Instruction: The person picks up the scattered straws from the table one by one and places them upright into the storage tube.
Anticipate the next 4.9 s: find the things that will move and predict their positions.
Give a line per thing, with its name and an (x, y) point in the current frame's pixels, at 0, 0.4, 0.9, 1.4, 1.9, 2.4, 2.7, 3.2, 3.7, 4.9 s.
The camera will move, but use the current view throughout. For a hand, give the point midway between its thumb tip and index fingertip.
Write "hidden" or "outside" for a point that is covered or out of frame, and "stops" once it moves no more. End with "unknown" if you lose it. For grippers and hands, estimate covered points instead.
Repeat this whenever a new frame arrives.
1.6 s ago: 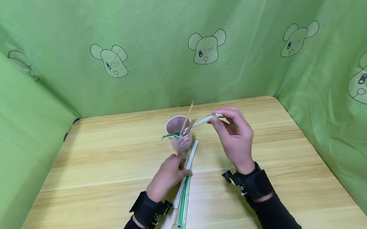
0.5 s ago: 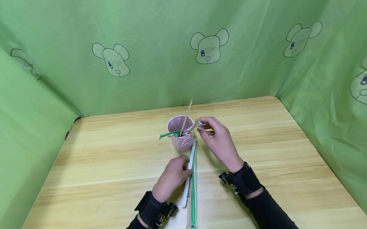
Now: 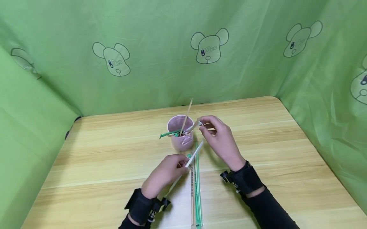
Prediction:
white wrapped straw: (185, 170) (178, 156) (164, 133) (148, 125) (148, 125) (162, 132) (163, 140) (164, 133) (166, 134) (171, 136)
light green wrapped straw: (199, 184) (199, 184) (199, 184) (199, 184) (199, 184) (199, 184) (199, 184) (216, 184) (216, 185) (213, 170)
brown paper-wrapped straw: (193, 190) (193, 190) (193, 190) (193, 190) (193, 190) (193, 190) (193, 190) (181, 185) (178, 176) (180, 165)
left hand: (191, 167) (179, 161) (167, 139) (162, 129) (162, 129) (172, 132) (174, 134) (175, 131) (175, 130) (183, 169)
right hand: (201, 124) (204, 122) (203, 125) (201, 127) (198, 131) (197, 136) (194, 145) (196, 147) (198, 148) (200, 134)

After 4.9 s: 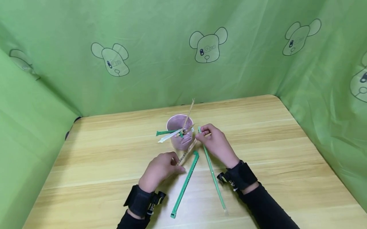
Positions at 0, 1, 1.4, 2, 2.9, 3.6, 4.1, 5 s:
light green wrapped straw: (212, 169) (216, 121) (229, 117) (227, 119) (196, 123) stops
brown paper-wrapped straw: (179, 164) (182, 166) (182, 165) (182, 166) (182, 165) (181, 165) (179, 165) (152, 163)
green wrapped bent straw: (185, 184) (185, 184) (185, 184) (185, 184) (185, 184) (185, 184) (185, 184) (202, 187)
left hand: (183, 168) (182, 168) (182, 169) (183, 169) (182, 168) (179, 170) (178, 171) (154, 166)
right hand: (199, 133) (232, 107) (251, 106) (247, 115) (202, 121) (200, 121) (201, 138) (200, 154)

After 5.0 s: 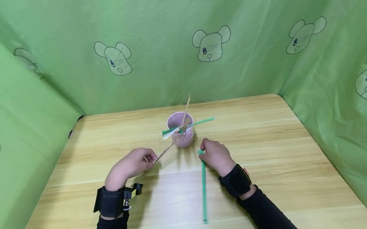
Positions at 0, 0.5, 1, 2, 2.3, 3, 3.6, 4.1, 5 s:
brown paper-wrapped straw: (155, 162) (146, 154) (147, 126) (160, 125) (164, 127) (169, 127) (167, 133) stops
green wrapped bent straw: (204, 186) (214, 169) (215, 170) (217, 170) (218, 169) (216, 170) (215, 166) (212, 142) (219, 107)
left hand: (157, 164) (148, 158) (148, 134) (167, 128) (169, 129) (167, 127) (166, 135) (168, 139) (170, 142)
right hand: (202, 154) (204, 152) (202, 151) (202, 150) (202, 149) (199, 150) (201, 137) (215, 117) (240, 99)

